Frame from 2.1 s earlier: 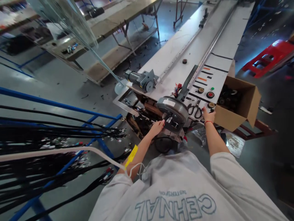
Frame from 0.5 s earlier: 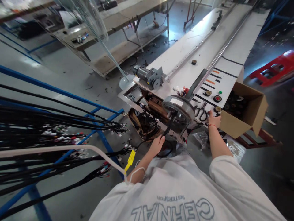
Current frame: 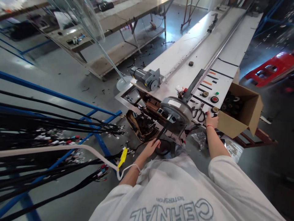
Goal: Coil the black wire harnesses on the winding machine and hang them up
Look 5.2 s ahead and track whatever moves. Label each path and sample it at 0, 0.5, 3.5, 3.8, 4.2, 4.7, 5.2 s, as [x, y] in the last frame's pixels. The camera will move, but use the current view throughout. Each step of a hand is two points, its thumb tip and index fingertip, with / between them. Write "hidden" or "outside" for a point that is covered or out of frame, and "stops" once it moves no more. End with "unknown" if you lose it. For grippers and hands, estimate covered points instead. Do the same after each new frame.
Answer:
black wire harness: [162, 132] [164, 130] [167, 128] [165, 124] [163, 131] [169, 125] [162, 129]
left hand: [160, 140]/[160, 145] [160, 134]/[160, 140] [201, 161]/[199, 158] [169, 131]/[166, 130] [156, 140]/[156, 143] [165, 129]/[165, 133] [159, 144]/[155, 148]

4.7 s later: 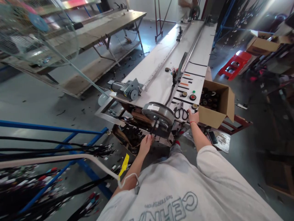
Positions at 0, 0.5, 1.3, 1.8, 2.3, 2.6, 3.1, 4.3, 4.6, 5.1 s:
black wire harness: [154, 130] [148, 135] [152, 130] [152, 125] [155, 123] [146, 118] [144, 119] [156, 131] [159, 134] [160, 125]
black scissors: [181, 112] [181, 112] [181, 112] [181, 112] [181, 112] [182, 112] [154, 131] [180, 109] stops
left hand: [151, 134]/[152, 138] [147, 150]/[146, 156] [148, 137]/[150, 141] [150, 127]/[154, 131] [160, 122]/[158, 127] [148, 119]/[145, 120] [149, 120]/[143, 114] [158, 130]/[158, 131] [157, 127]/[162, 133] [164, 125]/[162, 127]

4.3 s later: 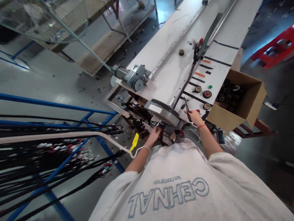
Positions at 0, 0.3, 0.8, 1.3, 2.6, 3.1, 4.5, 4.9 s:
black wire harness: [159, 128] [160, 134] [162, 125] [156, 135] [155, 126] [150, 122] [155, 130] [152, 131]
left hand: [162, 127]/[162, 127] [160, 125]/[165, 132] [167, 126]/[165, 126] [159, 143]/[154, 148] [158, 128]/[157, 129] [146, 122]/[148, 124] [153, 140]/[152, 142] [151, 141]/[151, 142]
right hand: [183, 111]/[187, 117] [183, 111]/[186, 112] [204, 91]/[210, 88] [204, 92]/[210, 87] [168, 109]/[169, 112] [158, 121]/[157, 119] [199, 109]/[209, 110] [200, 108]/[209, 112]

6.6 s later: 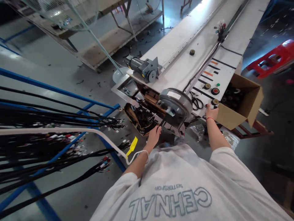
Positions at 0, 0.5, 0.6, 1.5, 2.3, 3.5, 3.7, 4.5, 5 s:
black wire harness: [163, 122] [166, 116] [166, 118] [164, 121] [160, 126] [165, 119] [164, 121] [161, 128] [160, 132]
left hand: [160, 127]/[161, 132] [167, 120]/[165, 123] [167, 127]/[165, 129] [161, 127]/[161, 131] [157, 138]/[154, 141] [166, 122]/[165, 125] [166, 122]/[164, 125] [162, 130]/[164, 131] [158, 129]/[162, 135]

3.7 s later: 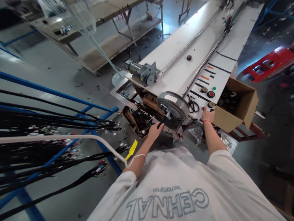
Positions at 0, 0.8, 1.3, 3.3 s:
black wire harness: [161, 123] [159, 131] [158, 134] [161, 118]
left hand: [163, 125]/[162, 128] [159, 133]/[161, 134] [156, 132]/[159, 138] [165, 115]/[165, 118]
right hand: [204, 107]/[211, 111] [207, 106]/[211, 111] [205, 107]/[211, 111] [174, 89]/[171, 99]

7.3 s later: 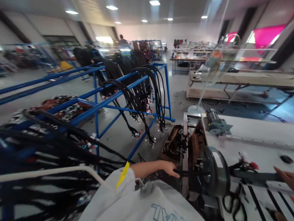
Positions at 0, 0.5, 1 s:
black wire harness: [188, 173] [176, 156] [174, 169]
left hand: [180, 180]/[174, 179] [163, 148]/[159, 161] [157, 163]/[153, 178]

